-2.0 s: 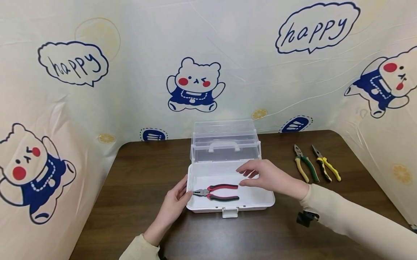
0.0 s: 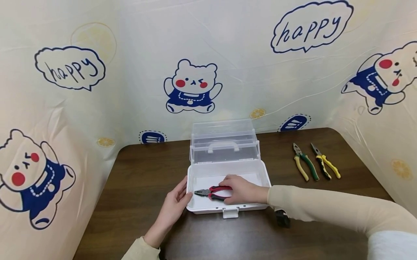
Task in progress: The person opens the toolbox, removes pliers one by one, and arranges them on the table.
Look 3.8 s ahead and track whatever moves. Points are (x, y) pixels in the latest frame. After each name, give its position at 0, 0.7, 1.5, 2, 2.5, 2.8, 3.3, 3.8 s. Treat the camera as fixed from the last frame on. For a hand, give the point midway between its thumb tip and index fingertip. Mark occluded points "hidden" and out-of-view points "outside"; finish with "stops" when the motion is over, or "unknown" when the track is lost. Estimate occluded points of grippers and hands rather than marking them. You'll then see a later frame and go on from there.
red and black pliers: (216, 193) (223, 192) (246, 184) (271, 174) (285, 160) (282, 157) (275, 157) (273, 156)
right hand: (216, 195) (224, 195) (248, 187) (271, 180) (283, 168) (282, 163) (285, 160) (270, 169)

